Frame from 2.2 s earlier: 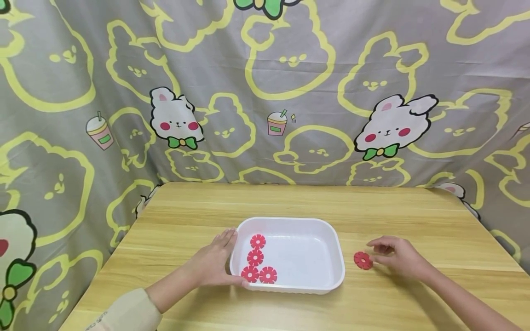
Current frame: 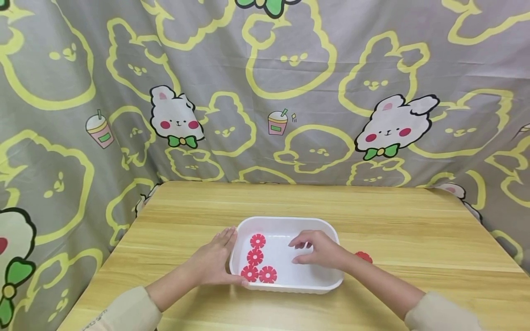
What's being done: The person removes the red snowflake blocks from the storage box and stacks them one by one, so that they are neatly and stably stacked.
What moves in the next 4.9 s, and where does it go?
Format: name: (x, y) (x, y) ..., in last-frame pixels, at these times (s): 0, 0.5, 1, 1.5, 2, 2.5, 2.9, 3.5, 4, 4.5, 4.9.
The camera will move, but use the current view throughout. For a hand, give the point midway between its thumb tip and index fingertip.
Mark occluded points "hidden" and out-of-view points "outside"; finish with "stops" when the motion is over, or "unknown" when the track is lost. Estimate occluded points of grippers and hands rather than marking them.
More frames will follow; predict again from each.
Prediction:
red snowflake block: (267, 275) (267, 275) (267, 275) (269, 275) (276, 273) (288, 270) (298, 269) (308, 266) (317, 259) (328, 251) (339, 252)
right hand: (292, 257) (277, 271) (272, 277) (271, 277) (279, 275) (292, 272) (301, 269) (312, 267) (322, 260) (332, 255) (342, 256)

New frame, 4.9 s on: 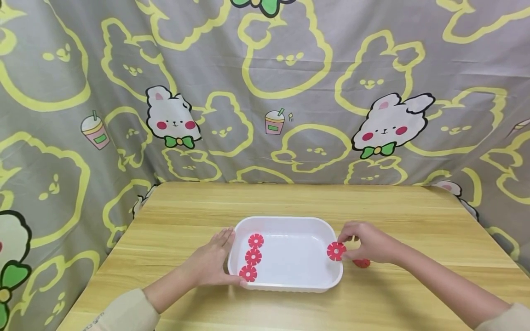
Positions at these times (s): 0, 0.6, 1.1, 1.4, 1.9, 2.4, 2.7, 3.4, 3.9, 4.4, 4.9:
red snowflake block: (336, 251) (351, 251) (358, 255) stops
right hand: (340, 255) (357, 254) (365, 258) (368, 261) (371, 260) (370, 259) (370, 260) (369, 260) (371, 255) (364, 242) (347, 237)

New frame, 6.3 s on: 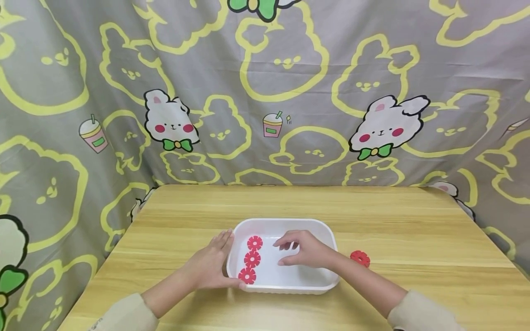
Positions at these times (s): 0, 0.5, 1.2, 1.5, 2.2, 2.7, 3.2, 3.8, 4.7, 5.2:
red snowflake block: (247, 276) (247, 276) (249, 273) (250, 274) (263, 272) (275, 270) (284, 266) (299, 260) (321, 251) (337, 249)
right hand: (276, 257) (257, 271) (251, 275) (253, 275) (265, 275) (278, 272) (289, 267) (304, 260) (326, 254) (341, 253)

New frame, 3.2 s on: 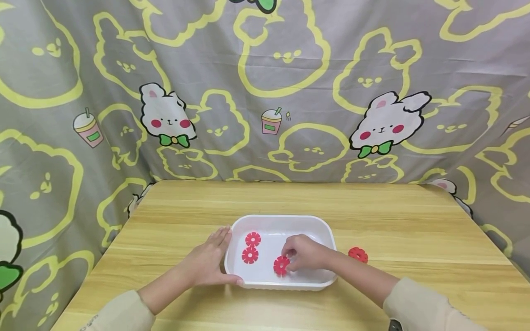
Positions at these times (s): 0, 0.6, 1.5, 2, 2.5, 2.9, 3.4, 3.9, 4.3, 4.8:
red snowflake block: (282, 266) (296, 260) (319, 252) (335, 250) (350, 250) (358, 253) stops
right hand: (287, 267) (302, 260) (323, 254) (339, 254) (356, 254) (365, 256) stops

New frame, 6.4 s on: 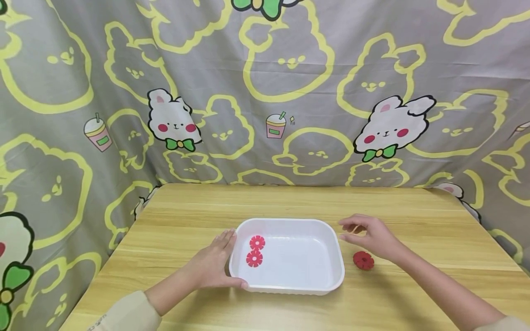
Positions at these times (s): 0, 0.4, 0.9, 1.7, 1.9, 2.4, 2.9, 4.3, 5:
red snowflake block: (254, 258) (254, 258) (254, 258) (254, 258) (254, 258) (254, 259) (255, 260) (273, 263) (288, 256)
right hand: (341, 233) (321, 233) (300, 236) (269, 251) (262, 257) (257, 261) (257, 263) (277, 264) (294, 258)

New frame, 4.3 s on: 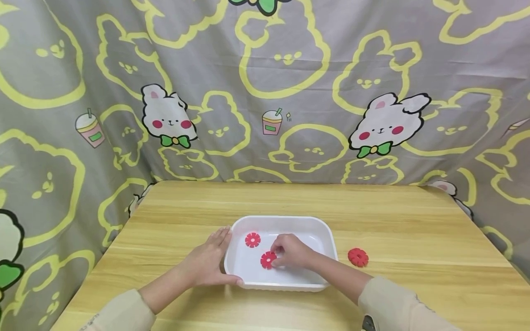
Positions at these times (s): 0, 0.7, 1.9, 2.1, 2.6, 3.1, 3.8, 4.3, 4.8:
red snowflake block: (268, 260) (283, 253) (317, 240) (324, 240) (341, 242) (352, 248) (357, 255) stops
right hand: (272, 261) (289, 255) (323, 243) (330, 243) (347, 246) (358, 252) (366, 260) stops

